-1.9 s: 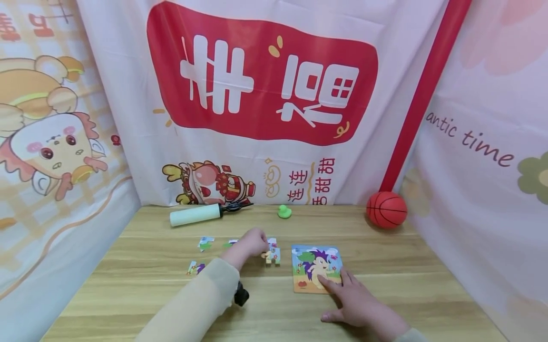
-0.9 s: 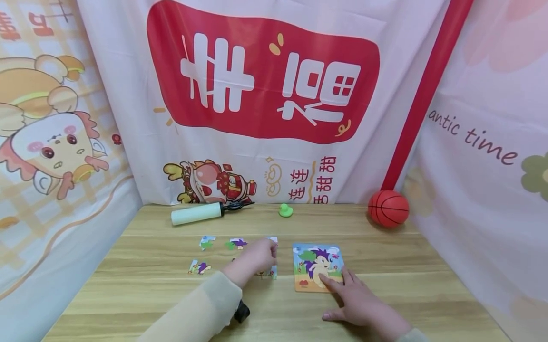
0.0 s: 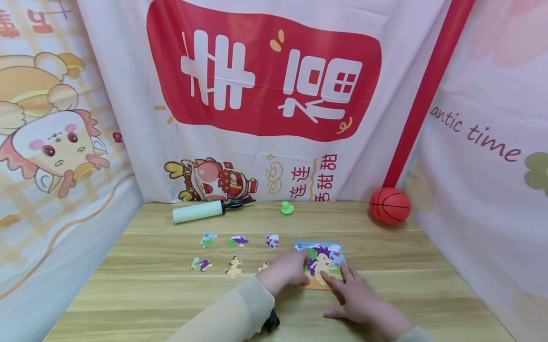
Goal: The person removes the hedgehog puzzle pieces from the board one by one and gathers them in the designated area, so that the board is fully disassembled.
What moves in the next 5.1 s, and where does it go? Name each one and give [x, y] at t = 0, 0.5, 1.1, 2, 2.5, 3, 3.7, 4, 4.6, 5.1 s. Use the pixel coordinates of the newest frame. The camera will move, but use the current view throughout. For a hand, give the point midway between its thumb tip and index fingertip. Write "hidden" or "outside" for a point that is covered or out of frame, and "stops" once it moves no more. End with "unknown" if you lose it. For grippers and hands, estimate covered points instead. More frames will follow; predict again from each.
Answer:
orange corner puzzle piece with red apple: [305, 282] [305, 282] [306, 278] [234, 271] [192, 301] stops
left hand: [306, 272] [306, 272] [304, 267] [233, 258] [190, 287] [186, 289] [210, 278] [262, 273] [312, 276] [316, 276]

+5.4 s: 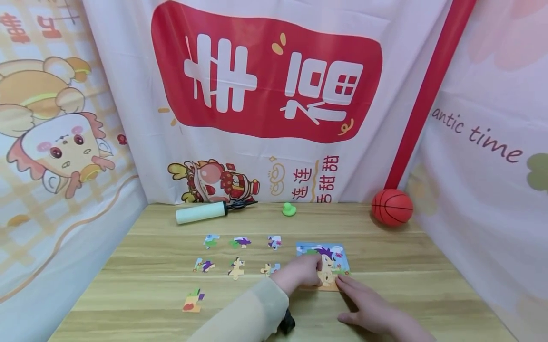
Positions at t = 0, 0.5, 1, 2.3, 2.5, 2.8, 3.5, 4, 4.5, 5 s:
puzzle piece with cream hedgehog belly: [325, 281] [326, 280] [326, 279] [276, 267] [249, 269] [228, 285] [231, 300] stops
left hand: [317, 277] [317, 276] [318, 275] [269, 259] [243, 259] [221, 275] [222, 289] [257, 279] [300, 268] [332, 263]

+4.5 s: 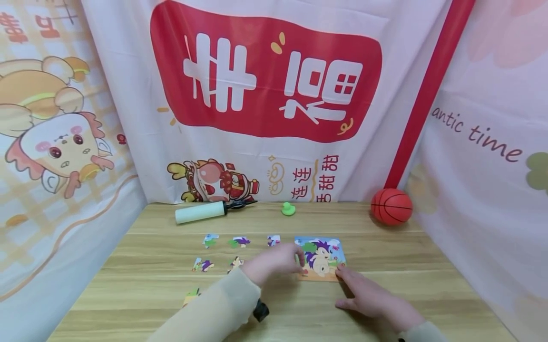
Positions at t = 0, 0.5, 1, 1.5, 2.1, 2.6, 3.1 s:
orange corner puzzle piece with gray rock: [337, 270] [339, 270] [340, 270] [339, 269] [331, 262] [289, 266] hidden
left hand: [299, 268] [332, 263] [335, 264] [334, 263] [324, 254] [295, 247] unknown
right hand: [330, 285] [330, 278] [337, 263] stops

